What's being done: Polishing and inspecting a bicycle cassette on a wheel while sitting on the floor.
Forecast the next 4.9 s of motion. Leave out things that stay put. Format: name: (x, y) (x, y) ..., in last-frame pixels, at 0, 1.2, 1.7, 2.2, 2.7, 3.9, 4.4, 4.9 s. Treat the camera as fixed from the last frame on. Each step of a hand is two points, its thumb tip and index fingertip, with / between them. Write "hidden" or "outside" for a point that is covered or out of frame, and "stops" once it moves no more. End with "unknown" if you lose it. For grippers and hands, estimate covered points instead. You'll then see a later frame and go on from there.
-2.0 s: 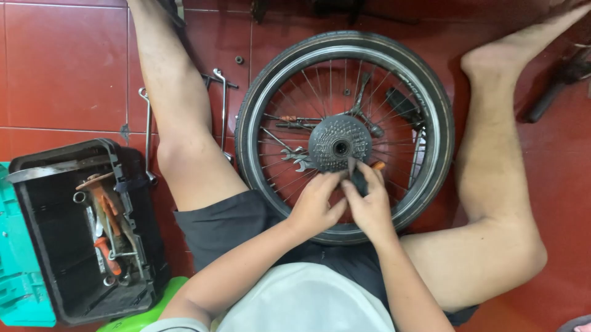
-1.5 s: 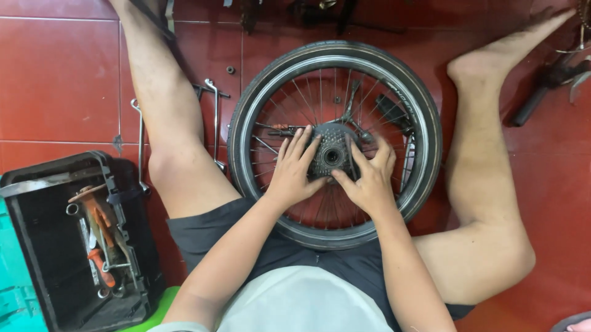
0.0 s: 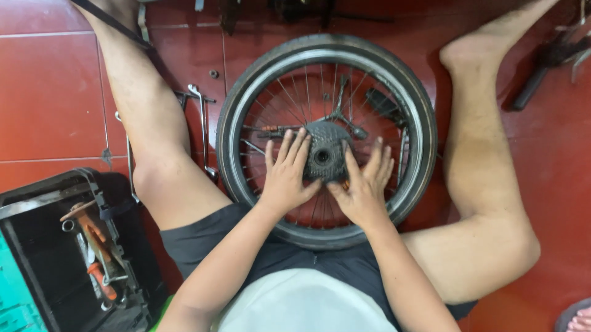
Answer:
small dark piece of sandpaper: (344, 164) (340, 166) (341, 171) (338, 176) (335, 176) (349, 164) (354, 159) (355, 155)
left hand: (318, 184)/(309, 137) (313, 174)/(300, 160) (320, 144)/(329, 132) (317, 160)/(311, 140) (333, 164)/(334, 143) (316, 178)/(330, 142) (318, 178)/(330, 135) (308, 185)/(304, 130)
right hand: (325, 186)/(346, 147) (318, 187)/(348, 149) (314, 191)/(343, 158) (317, 187)/(345, 156) (316, 192)/(347, 160) (316, 193)/(350, 148) stops

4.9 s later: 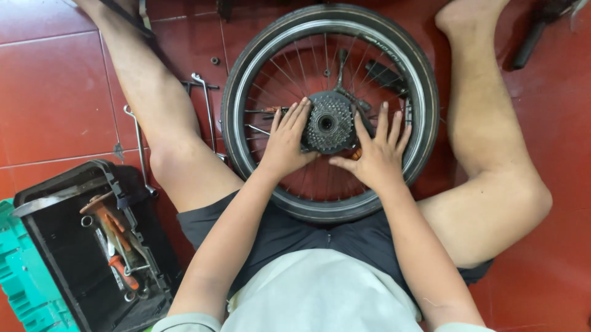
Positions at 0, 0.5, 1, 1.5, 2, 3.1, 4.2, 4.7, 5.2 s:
small dark piece of sandpaper: (363, 123) (362, 123) (336, 90) hidden hidden (350, 102) (357, 118) (350, 109) (350, 124)
left hand: (318, 159)/(310, 104) (329, 136)/(309, 97) (325, 139)/(305, 96) (268, 101)/(267, 93) (306, 120)/(303, 107) (330, 129)/(330, 98) (334, 107)/(335, 90) (327, 126)/(325, 98) (328, 139)/(325, 97)
right hand: (330, 165)/(357, 116) (333, 166)/(356, 120) (330, 128)/(331, 94) (282, 157)/(293, 128) (319, 182)/(338, 151) (351, 114)/(339, 92) (351, 132)/(356, 105) (342, 120)/(347, 94) (331, 143)/(348, 105)

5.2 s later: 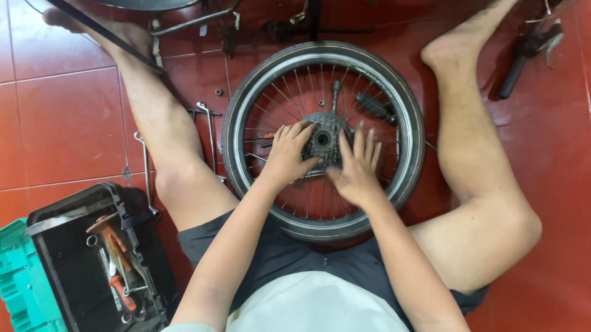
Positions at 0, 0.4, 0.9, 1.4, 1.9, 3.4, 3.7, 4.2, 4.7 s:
small dark piece of sandpaper: (340, 150) (337, 157) (340, 147) (338, 139) (334, 141) (342, 137) (342, 149) (342, 131) (335, 154)
left hand: (320, 164)/(317, 125) (321, 166)/(315, 126) (321, 163)/(312, 126) (326, 164)/(318, 125) (329, 162)/(317, 121) (330, 164)/(319, 121) (334, 161)/(317, 119) (329, 169)/(314, 120) (321, 173)/(310, 124)
right hand: (321, 168)/(339, 132) (321, 175)/(340, 141) (318, 161)/(345, 127) (321, 157)/(340, 121) (310, 165)/(329, 122) (324, 153)/(345, 122) (325, 164)/(346, 130) (323, 146)/(345, 118) (308, 183)/(339, 138)

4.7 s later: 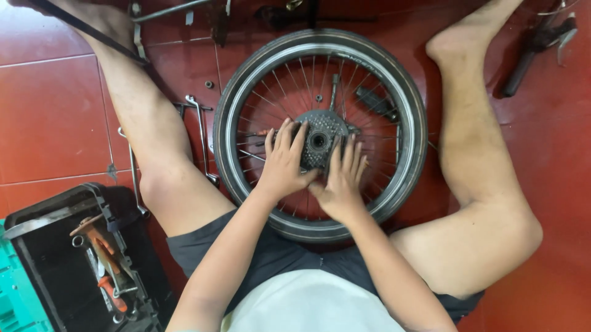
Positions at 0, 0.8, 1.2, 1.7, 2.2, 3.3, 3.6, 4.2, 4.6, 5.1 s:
small dark piece of sandpaper: (332, 157) (334, 153) (337, 138) (333, 150) (338, 145) (335, 148) (343, 141) (335, 147) (340, 142) (342, 148)
right hand: (303, 188)/(337, 139) (313, 174)/(340, 136) (321, 156)/(340, 123) (313, 177)/(333, 130) (321, 166)/(336, 123) (317, 172)/(327, 125) (323, 164)/(336, 123) (314, 170)/(332, 124) (323, 162)/(341, 124) (322, 167)/(342, 124)

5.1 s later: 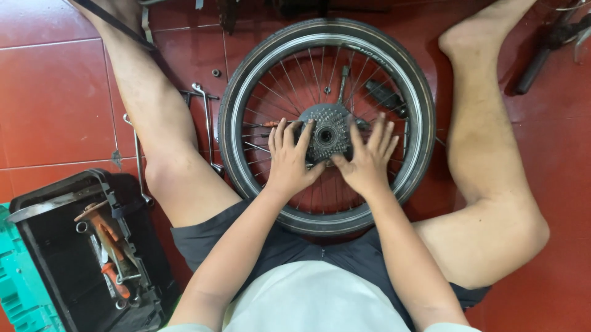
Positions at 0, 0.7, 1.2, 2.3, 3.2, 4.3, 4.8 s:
small dark piece of sandpaper: (350, 141) (342, 147) (346, 147) (351, 139) (339, 147) (352, 140) (352, 141)
left hand: (326, 168)/(312, 122) (326, 163)/(308, 122) (327, 162)/(309, 125) (326, 168)/(312, 125) (326, 166)/(309, 150) (326, 169)/(315, 121) (329, 163)/(312, 137)
right hand: (329, 160)/(350, 117) (326, 173)/(342, 125) (325, 169)/(344, 124) (330, 158)/(353, 123) (324, 177)/(339, 128) (332, 165)/(352, 123) (332, 163)/(352, 124)

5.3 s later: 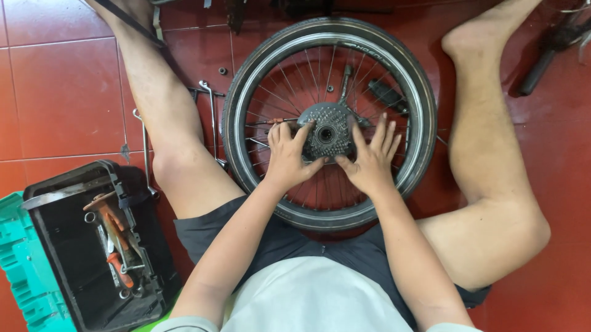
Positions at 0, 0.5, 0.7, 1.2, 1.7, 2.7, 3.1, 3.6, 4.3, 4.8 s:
small dark piece of sandpaper: (352, 137) (351, 139) (346, 143) (347, 142) (347, 142) (338, 142) (351, 135) (346, 139) stops
left hand: (325, 165)/(311, 123) (326, 161)/(309, 117) (326, 161)/(313, 122) (328, 159)/(310, 140) (328, 166)/(318, 119) (328, 156)/(307, 139) (328, 164)/(317, 121) (329, 157)/(313, 137) (332, 158)/(313, 124) (328, 162)/(309, 146)
right hand: (332, 160)/(353, 123) (331, 160)/(352, 121) (329, 164)/(345, 124) (330, 163)/(344, 127) (329, 164)/(344, 126) (326, 171)/(339, 126) (332, 157)/(350, 116) (328, 164)/(346, 123) stops

